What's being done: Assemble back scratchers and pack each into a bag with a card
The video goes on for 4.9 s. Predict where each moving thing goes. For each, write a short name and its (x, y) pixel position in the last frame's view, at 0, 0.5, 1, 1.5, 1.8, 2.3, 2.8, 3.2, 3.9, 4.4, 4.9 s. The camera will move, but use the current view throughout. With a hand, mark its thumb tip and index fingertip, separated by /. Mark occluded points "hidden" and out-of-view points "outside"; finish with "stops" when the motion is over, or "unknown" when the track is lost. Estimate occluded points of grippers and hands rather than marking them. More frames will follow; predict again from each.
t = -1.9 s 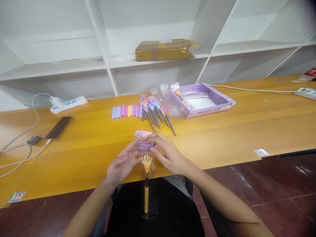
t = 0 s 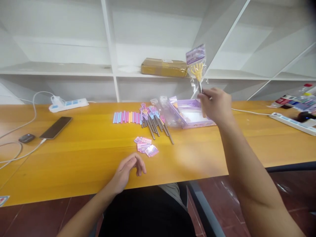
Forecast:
bagged yellow back scratcher with card: (200, 84) (180, 113) stops
black smartphone: (56, 128) (56, 128) (59, 125) (65, 125) (67, 124) (71, 122) (81, 122) (129, 134) (129, 139) stops
left hand: (136, 156)/(141, 167) (142, 160)/(144, 168) (74, 120)/(61, 124) (73, 126)/(58, 119) (75, 127)/(62, 118) (76, 126)/(67, 120) (91, 122)/(80, 116) (127, 129)/(123, 127) (121, 141)/(117, 120) (119, 138)/(118, 123) (119, 138)/(119, 122)
right hand: (196, 97)/(194, 99) (185, 112)/(188, 108) (182, 120)/(178, 119) (183, 121)/(179, 122) (184, 122)/(179, 122) (185, 123)/(181, 122) (168, 125)/(165, 124) (120, 154)/(126, 127) (125, 148)/(126, 131) (126, 152)/(127, 130) (129, 156)/(126, 131)

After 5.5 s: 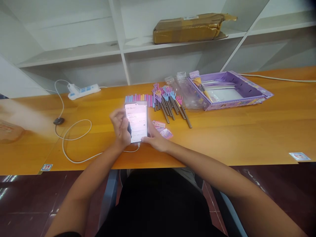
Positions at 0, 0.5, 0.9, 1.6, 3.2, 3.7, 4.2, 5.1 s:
black smartphone: (137, 122) (137, 122) (137, 123) (138, 121) hidden hidden (68, 121) (68, 121)
left hand: (126, 120)/(123, 112) (144, 123)/(127, 100) (137, 120)/(130, 103) (130, 108)/(149, 116) unknown
right hand: (140, 140)/(135, 120) (140, 139)/(135, 118) (140, 139)/(135, 118) (142, 136)/(134, 125) (163, 122)/(160, 124) (216, 114)/(212, 117) (231, 84)/(225, 85) (206, 95)/(201, 94)

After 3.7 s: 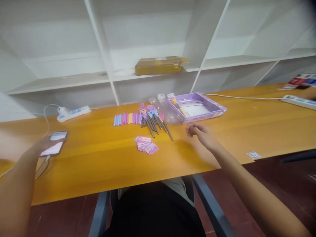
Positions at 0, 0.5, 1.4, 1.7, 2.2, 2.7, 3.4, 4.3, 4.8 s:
light blue handle sleeve: hidden hidden (115, 121) (115, 121) (115, 120) (113, 123) (112, 124) (136, 164) (137, 162)
telescopic metal scratcher with blue claw: hidden hidden hidden hidden hidden (158, 119) (179, 107) (170, 157) (168, 151)
right hand: (189, 128)/(187, 130) (198, 104)/(194, 105) (182, 113)/(179, 112) (165, 125)/(169, 127) (161, 126)/(165, 127) (161, 124)/(163, 125) (175, 110)/(176, 113) (177, 145)/(167, 153) (173, 146)/(167, 152)

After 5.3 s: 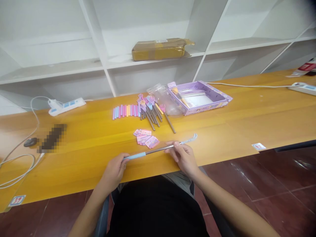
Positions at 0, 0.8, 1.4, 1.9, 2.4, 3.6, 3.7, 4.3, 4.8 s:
light blue handle sleeve: (135, 157) (134, 157) (131, 160) (135, 163) (128, 159) (114, 160) (100, 162) (96, 158) (98, 159)
telescopic metal scratcher with blue claw: (169, 147) (170, 148) (163, 153) (160, 159) (151, 155) (157, 152) (159, 152) (166, 147) (166, 146)
left hand: (128, 158)/(130, 160) (124, 159)/(127, 158) (126, 160)/(129, 159) (130, 165)/(134, 165) (123, 159)/(126, 160) (109, 161)/(113, 158) (94, 163)/(98, 160) (92, 161)/(94, 158) (94, 162)/(98, 159)
right hand: (173, 142)/(167, 147) (186, 138)/(190, 132) (178, 144)/(173, 144) (165, 154)/(166, 154) (156, 160)/(157, 143) (187, 148)/(183, 146) (206, 144)/(201, 143) (230, 138)/(229, 137) (223, 137)/(225, 137)

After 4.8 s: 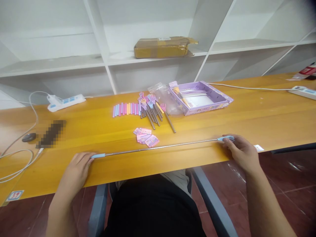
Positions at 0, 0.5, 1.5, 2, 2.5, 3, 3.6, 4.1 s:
light blue handle sleeve: (97, 156) (115, 158) (135, 163) (134, 167) (81, 171) (99, 163) (109, 164) (139, 161)
telescopic metal scratcher with blue claw: (165, 145) (164, 145) (153, 162) (153, 164) (169, 154) (170, 149) (168, 149) (158, 155)
left hand: (93, 159)/(97, 156) (105, 162)/(114, 157) (129, 165)/(130, 169) (128, 170)/(129, 174) (73, 173)/(73, 176) (96, 165)/(98, 168) (103, 167)/(105, 170) (133, 165)/(135, 168)
right hand: (223, 138)/(224, 138) (200, 137)/(199, 136) (158, 163)/(154, 157) (160, 162)/(162, 168) (250, 136)/(248, 141) (232, 130)/(232, 137) (214, 131)/(212, 136) (166, 149)/(162, 155)

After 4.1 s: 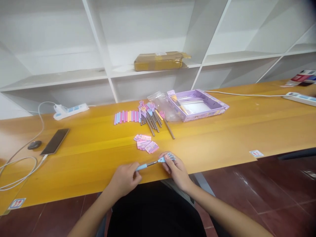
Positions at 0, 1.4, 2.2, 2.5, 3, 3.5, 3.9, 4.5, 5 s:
light blue handle sleeve: (140, 168) (86, 172) (89, 168) (92, 167) (132, 161) (129, 163) stops
telescopic metal scratcher with blue claw: (158, 161) (172, 161) (166, 154) (164, 151) (147, 154) (146, 157) stops
left hand: (134, 172)/(136, 175) (83, 169)/(81, 176) (88, 166)/(90, 167) (91, 165)/(94, 165) (125, 163)/(126, 164) (127, 164)/(125, 169) (132, 162)/(127, 168) stops
right hand: (165, 155)/(162, 162) (254, 150)/(242, 148) (234, 142)/(233, 144) (230, 137)/(229, 141) (157, 151)/(158, 153) (155, 155)/(155, 157) (162, 126)/(162, 130) (167, 113)/(172, 110) (167, 111)/(173, 109)

